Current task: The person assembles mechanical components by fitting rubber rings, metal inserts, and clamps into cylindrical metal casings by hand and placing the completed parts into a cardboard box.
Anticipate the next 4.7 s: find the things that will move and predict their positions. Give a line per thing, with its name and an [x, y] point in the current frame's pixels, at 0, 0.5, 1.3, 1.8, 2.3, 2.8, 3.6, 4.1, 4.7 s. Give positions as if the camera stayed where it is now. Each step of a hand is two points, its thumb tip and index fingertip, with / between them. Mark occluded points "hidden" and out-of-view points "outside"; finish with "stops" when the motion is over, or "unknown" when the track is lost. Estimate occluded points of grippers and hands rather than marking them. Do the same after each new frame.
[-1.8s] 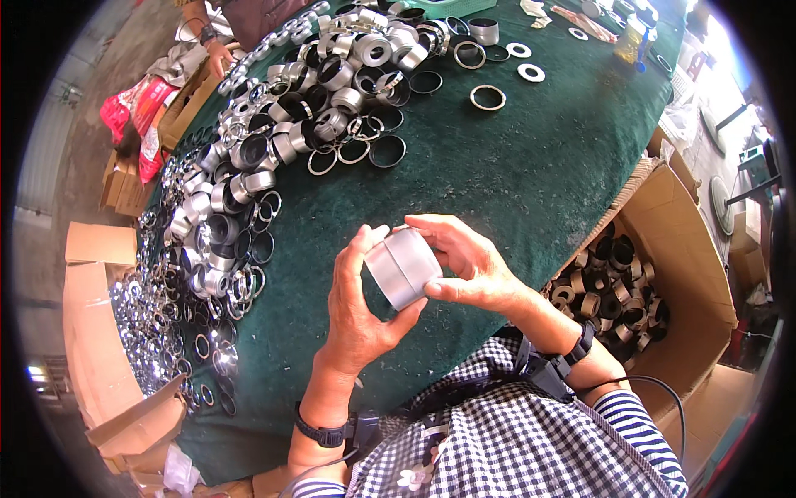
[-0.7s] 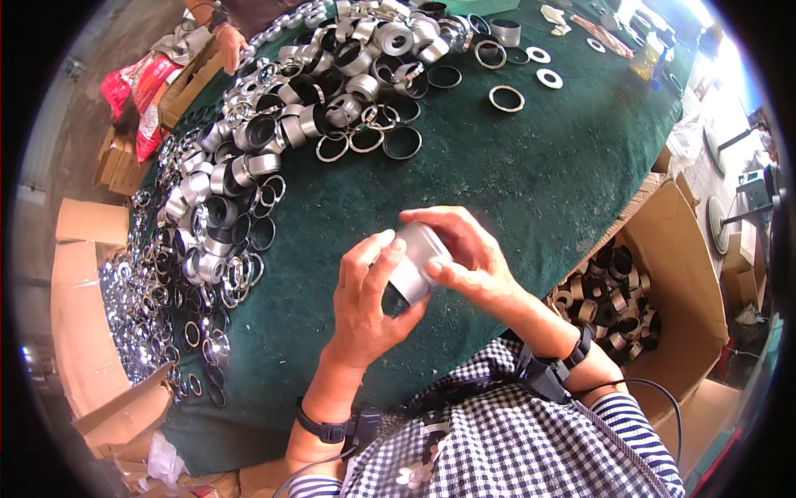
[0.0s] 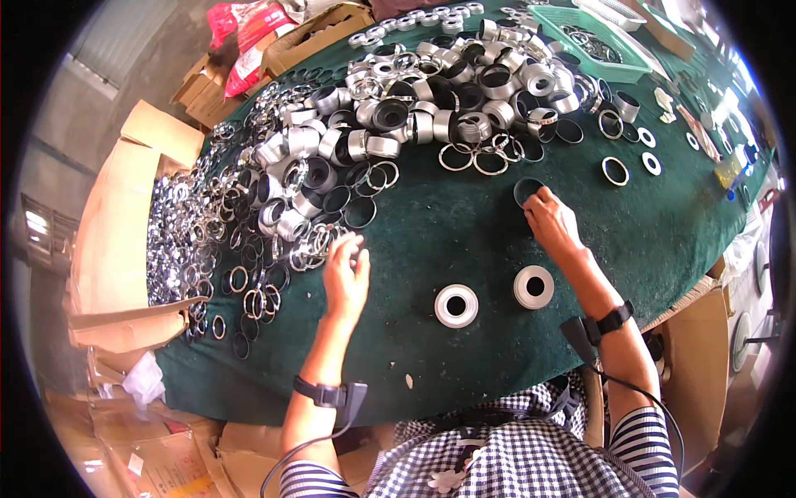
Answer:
silver cylindrical casing: [455, 306] [455, 306] [455, 306] [455, 306] [455, 306] [455, 306] [459, 307] [457, 301] [495, 322]
silver cylindrical casing: [534, 286] [534, 286] [534, 286] [534, 286] [534, 286] [528, 287] [528, 286] [526, 287] [509, 333]
shiny metal ring: [347, 245] [442, 226] [505, 260] [509, 251] [414, 260] [387, 293] [457, 306] [457, 298] [496, 318]
shiny metal ring: [530, 194] [509, 231] [542, 266] [543, 260] [586, 284] [536, 287] [531, 284] [529, 288] [507, 335]
left hand: [367, 254]/[359, 238] [431, 247]/[432, 243] [492, 300]/[497, 287] [508, 294]/[506, 286] [397, 273]/[391, 253] [399, 307]/[382, 275] [469, 322]/[461, 282] [481, 326]/[482, 283] [511, 336]/[490, 274]
right hand: [528, 213]/[528, 206] [502, 267]/[512, 259] [527, 281]/[518, 268] [523, 300]/[526, 281] [563, 293]/[583, 267] [519, 309]/[521, 274] [510, 311]/[511, 274] [510, 305]/[508, 269] [499, 344]/[497, 297]

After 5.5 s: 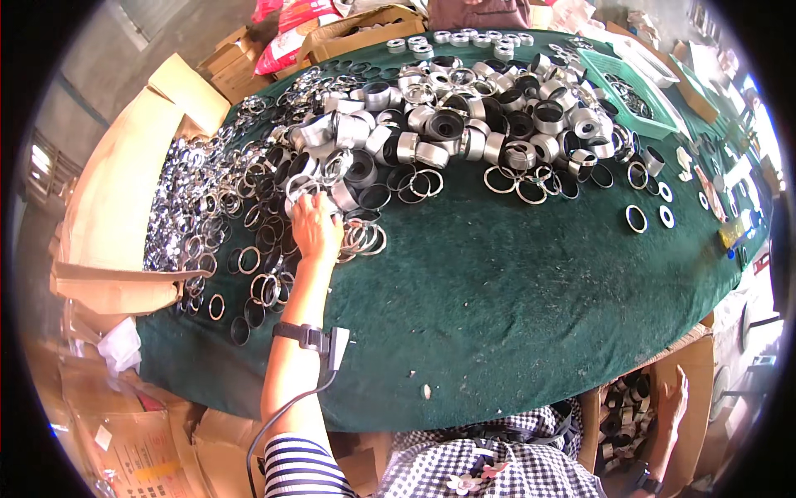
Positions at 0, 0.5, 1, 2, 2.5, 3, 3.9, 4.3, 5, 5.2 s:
silver cylindrical casing: hidden hidden [372, 248] [546, 305] [548, 317] [545, 305] [549, 322] [552, 313] [470, 302] [475, 306]
silver cylindrical casing: hidden hidden [387, 214] [534, 307] [535, 319] [534, 300] [537, 308] [539, 311] [546, 310] [546, 307]
left hand: [336, 217]/[324, 196] [330, 208]/[336, 192] [385, 242]/[377, 239] [536, 329]/[533, 274] [562, 336]/[523, 251] [546, 342]/[546, 244] [539, 347]/[560, 282] [554, 335]/[534, 257] [480, 320]/[469, 284] [491, 326]/[477, 284]
right hand: [665, 386]/[679, 367] [641, 351]/[646, 329] [526, 338]/[524, 316] [543, 345]/[567, 279] [539, 359]/[578, 294] [579, 349]/[580, 274] [566, 345]/[565, 274] [556, 348]/[572, 276] [540, 330]/[553, 293] [538, 326]/[554, 291]

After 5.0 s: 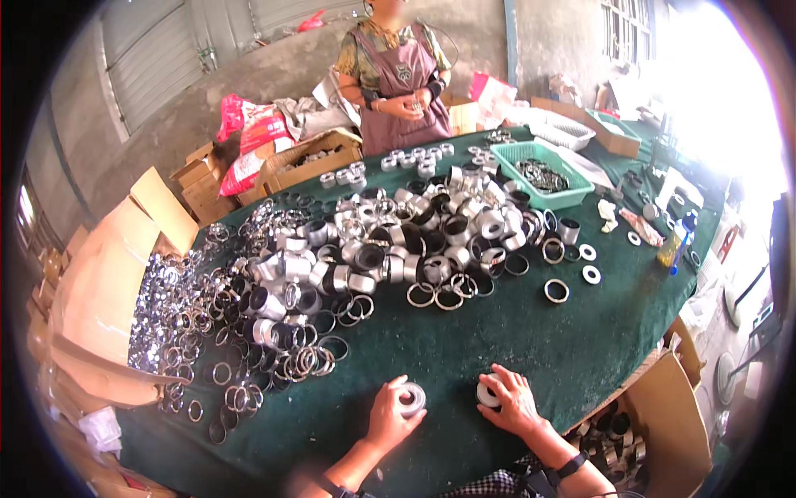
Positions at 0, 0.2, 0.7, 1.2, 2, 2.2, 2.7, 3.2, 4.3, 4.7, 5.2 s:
silver cylindrical casing: [490, 392] [486, 390] [447, 399] [453, 399] [456, 403] [454, 407] [464, 397] [491, 391] stops
shiny metal ring: hidden hidden hidden hidden hidden hidden hidden hidden [300, 352] [321, 363] [344, 352]
left hand: [424, 412]/[406, 383] [431, 415]/[409, 382] [455, 420]/[437, 383] [458, 419]/[446, 385] [463, 423]/[454, 391] [460, 426]/[450, 394] [453, 428]/[449, 391] [342, 386]/[336, 371] [301, 346]/[294, 336] [328, 368]/[326, 352] [341, 365]/[337, 363]
right hand: [482, 410]/[484, 377] [474, 407]/[484, 376] [457, 414]/[449, 378] [454, 408]/[452, 378] [462, 414]/[457, 381] [460, 422]/[455, 385] [457, 408]/[463, 381] [541, 349]/[545, 332] [543, 344]/[544, 330] [534, 342]/[537, 329] [538, 317]/[543, 307]

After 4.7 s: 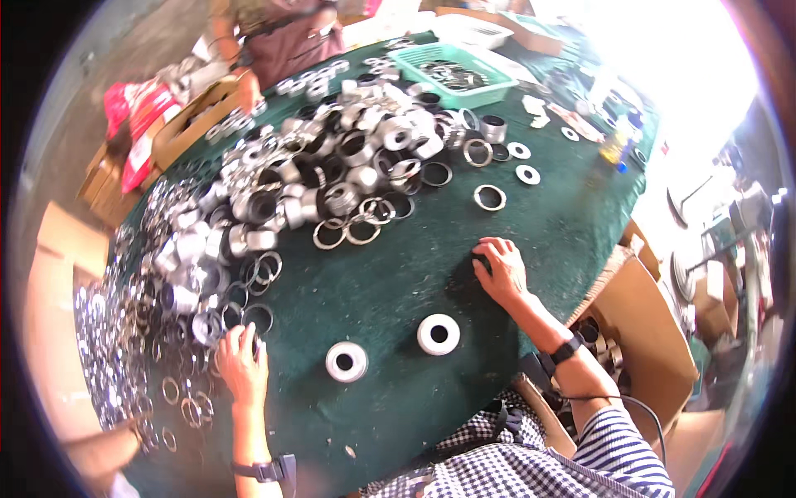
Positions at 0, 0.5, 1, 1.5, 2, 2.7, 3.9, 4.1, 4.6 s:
shiny metal ring: [251, 345] [269, 325] [384, 330] [408, 344] [406, 331] [406, 335] [411, 339] [395, 342] [299, 386]
shiny metal ring: [490, 198] [484, 215] [415, 338] [444, 356] [449, 339] [448, 343] [452, 351] [460, 352] [460, 346]
left hand: [260, 347]/[251, 331] [270, 341]/[266, 339] [379, 359]/[379, 349] [413, 381]/[413, 370] [408, 368]/[409, 353] [405, 370]/[408, 357] [419, 372]/[416, 364] [390, 377]/[391, 368] [294, 397]/[278, 379]
right hand: [477, 262]/[478, 247] [476, 233]/[480, 220] [420, 308]/[410, 296] [430, 319]/[427, 305] [426, 357]/[418, 346] [446, 331]/[422, 348] [437, 359]/[443, 302] [435, 362]/[442, 309] [457, 359]/[453, 327]

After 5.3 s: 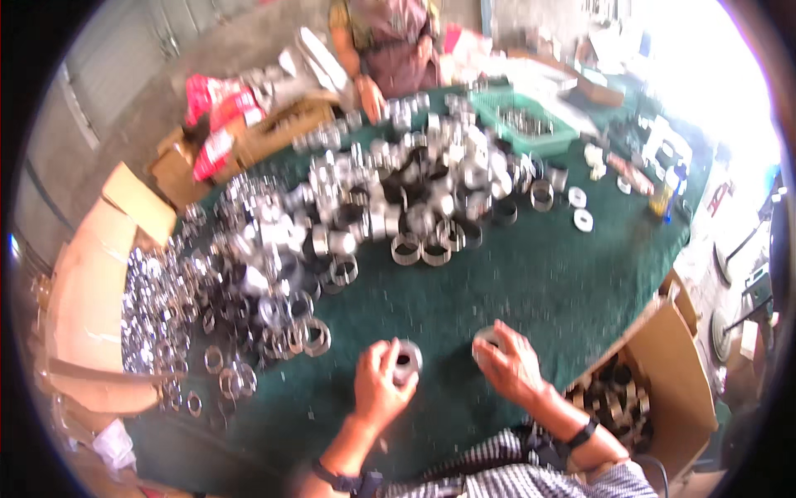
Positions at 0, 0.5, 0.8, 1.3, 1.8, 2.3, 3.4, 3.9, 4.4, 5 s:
silver cylindrical casing: [402, 361] [408, 358] [405, 360] [408, 361] hidden hidden [413, 295] [407, 289] [403, 291] hidden
silver cylindrical casing: [490, 347] [490, 345] [487, 347] [481, 341] [526, 323] [565, 304] hidden hidden hidden hidden
shiny metal ring: [402, 360] [407, 355] [404, 355] [404, 357] hidden hidden [410, 303] [406, 301] [402, 304] hidden
shiny metal ring: [490, 345] [489, 342] [486, 343] [480, 339] [524, 321] [562, 304] hidden hidden hidden hidden
left hand: [413, 375]/[397, 343] [421, 364]/[415, 336] [417, 364]/[408, 334] [417, 372]/[415, 341] [399, 308]/[398, 282] [403, 305]/[402, 285] [417, 307]/[417, 286] [417, 308]/[414, 285] [414, 315]/[414, 290] [405, 303]/[405, 284]
right hand: [482, 362]/[479, 344] [473, 359]/[472, 333] [470, 358]/[469, 327] [462, 360]/[460, 335] [533, 311]/[542, 291] [542, 313]/[546, 295] [560, 325]/[559, 305] [563, 329]/[563, 309] [561, 330]/[561, 309] [539, 310]/[546, 293]

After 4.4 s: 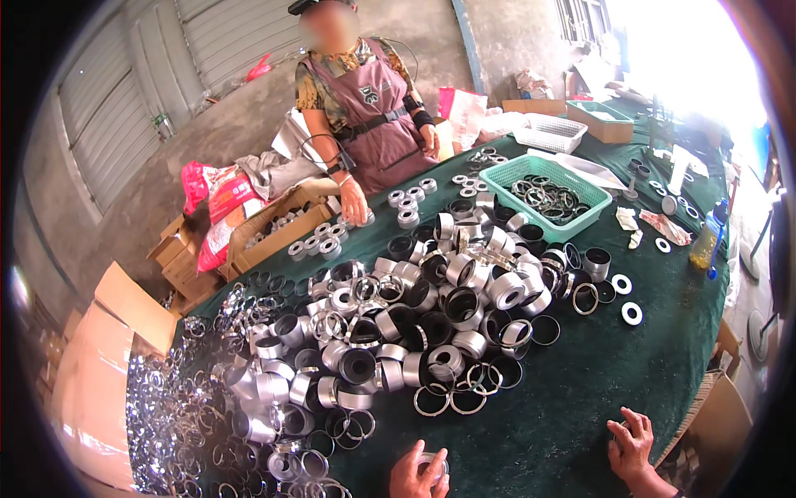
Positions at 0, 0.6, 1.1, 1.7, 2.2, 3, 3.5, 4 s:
silver cylindrical casing: [430, 468] hidden hidden hidden hidden [445, 496] outside hidden
silver cylindrical casing: hidden hidden hidden hidden hidden hidden outside [560, 468]
shiny metal ring: [430, 466] hidden hidden hidden hidden [443, 495] outside hidden
shiny metal ring: hidden hidden hidden hidden hidden hidden outside [558, 466]
left hand: [446, 474]/[443, 451] [434, 463]/[433, 443] [433, 453]/[433, 436] [417, 477]/[412, 463] [407, 491]/[385, 466] outside/[433, 473] outside outside
right hand: [612, 447]/[612, 427] [588, 434]/[595, 416] [582, 424]/[588, 406] [576, 422]/[582, 406] [582, 429]/[589, 408] [581, 438]/[575, 416] outside [556, 480]/[557, 445]

